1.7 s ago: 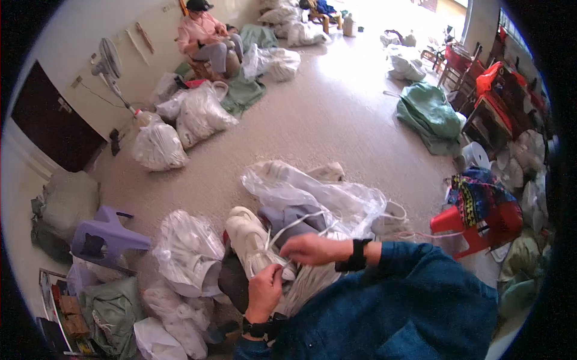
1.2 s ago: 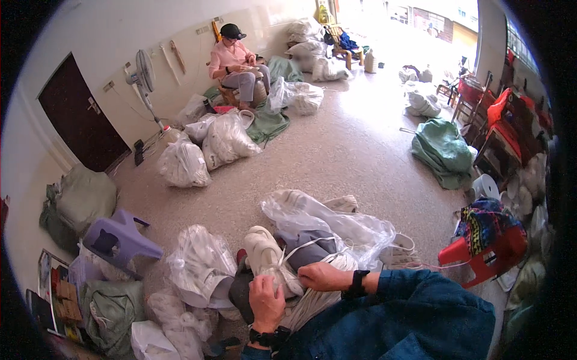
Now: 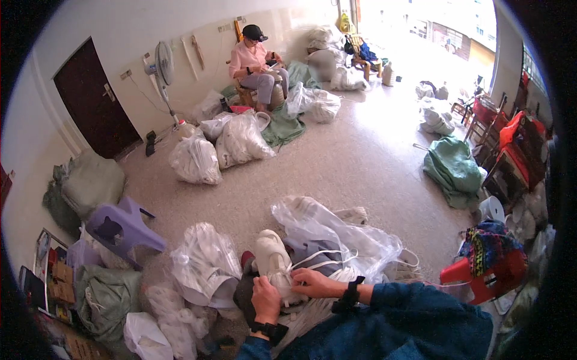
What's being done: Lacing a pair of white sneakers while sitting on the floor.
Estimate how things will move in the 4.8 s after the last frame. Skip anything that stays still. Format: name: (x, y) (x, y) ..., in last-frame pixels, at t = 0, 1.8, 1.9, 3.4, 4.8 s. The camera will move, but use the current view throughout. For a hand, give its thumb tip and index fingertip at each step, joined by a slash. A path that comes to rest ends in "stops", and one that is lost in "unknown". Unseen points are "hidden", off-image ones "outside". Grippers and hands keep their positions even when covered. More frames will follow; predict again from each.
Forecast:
left hand: (269, 285)/(266, 280) (289, 273)/(286, 272) (289, 273)/(286, 272) (272, 276)/(262, 265) (276, 279)/(273, 276)
right hand: (294, 289)/(296, 287) (340, 253)/(341, 254) (340, 252)/(340, 253) (289, 271)/(293, 271) (290, 274)/(292, 273)

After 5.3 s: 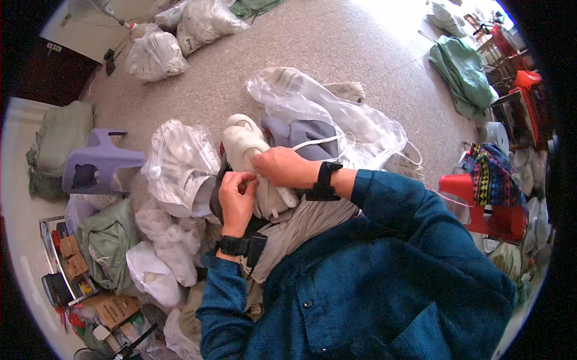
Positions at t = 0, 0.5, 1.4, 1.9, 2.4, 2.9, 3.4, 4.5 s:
white shoelace: (288, 151) (285, 148) (277, 153) (283, 155) (281, 152) (281, 154) (284, 154) (284, 149)

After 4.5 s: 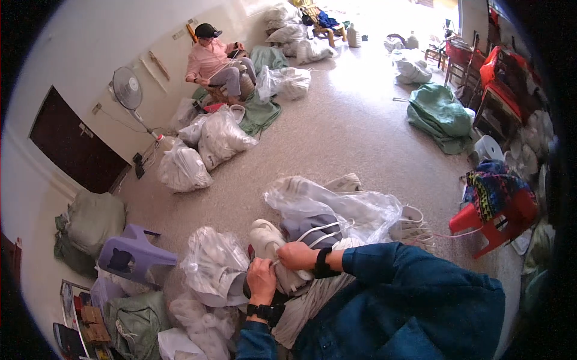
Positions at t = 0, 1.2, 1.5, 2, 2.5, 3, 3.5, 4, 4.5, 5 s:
white shoelace: (298, 240) (253, 275) (228, 283) (285, 227) (298, 245) (296, 246) (290, 245) (294, 245) stops
left hand: (272, 265)/(270, 262) (123, 319)/(116, 313) (180, 306)/(176, 302) (229, 302)/(228, 304) (264, 271)/(266, 272) (270, 261)/(271, 262) (272, 262)/(271, 263) (274, 268)/(265, 257) (269, 267)/(267, 259) (266, 269)/(263, 262)
right hand: (282, 259)/(287, 258) (274, 268)/(276, 265) (229, 257)/(230, 254) (296, 178)/(291, 183) (347, 182)/(342, 186) (353, 192)/(350, 192) (323, 235)/(320, 233) (298, 280)/(298, 266) (297, 277)/(291, 266) (299, 278)/(289, 263)

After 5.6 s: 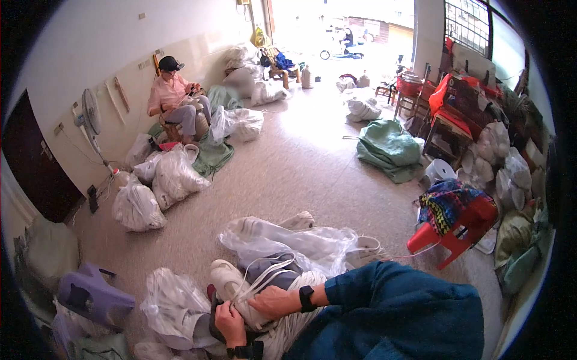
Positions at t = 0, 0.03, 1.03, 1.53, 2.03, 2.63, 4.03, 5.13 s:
left hand: (232, 308)/(229, 303) (232, 307)/(229, 302) (235, 305)/(234, 302) (235, 303)/(234, 298) (238, 305)/(236, 304) (239, 306)/(236, 307) (240, 324)/(239, 322) (246, 320)/(243, 316)
right hand: (261, 311)/(255, 301) (258, 310)/(252, 301) (251, 309)/(250, 306) (246, 302)/(248, 299) (262, 315)/(263, 311) (286, 313)/(296, 317) (239, 314)/(239, 314) (252, 317)/(250, 314)

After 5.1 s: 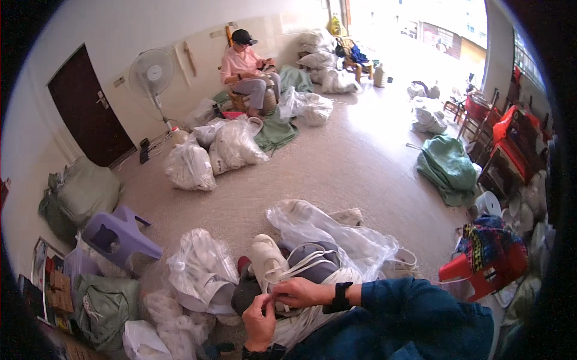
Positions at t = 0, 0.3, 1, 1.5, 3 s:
left hand: (273, 300)/(270, 296) (273, 299)/(272, 298) (286, 293)/(263, 282) (286, 289)/(264, 276) (304, 298)/(304, 298)
right hand: (279, 299)/(278, 296) (282, 300)/(280, 297) (274, 297)/(271, 294) (296, 359)/outside (293, 262)/(290, 258)

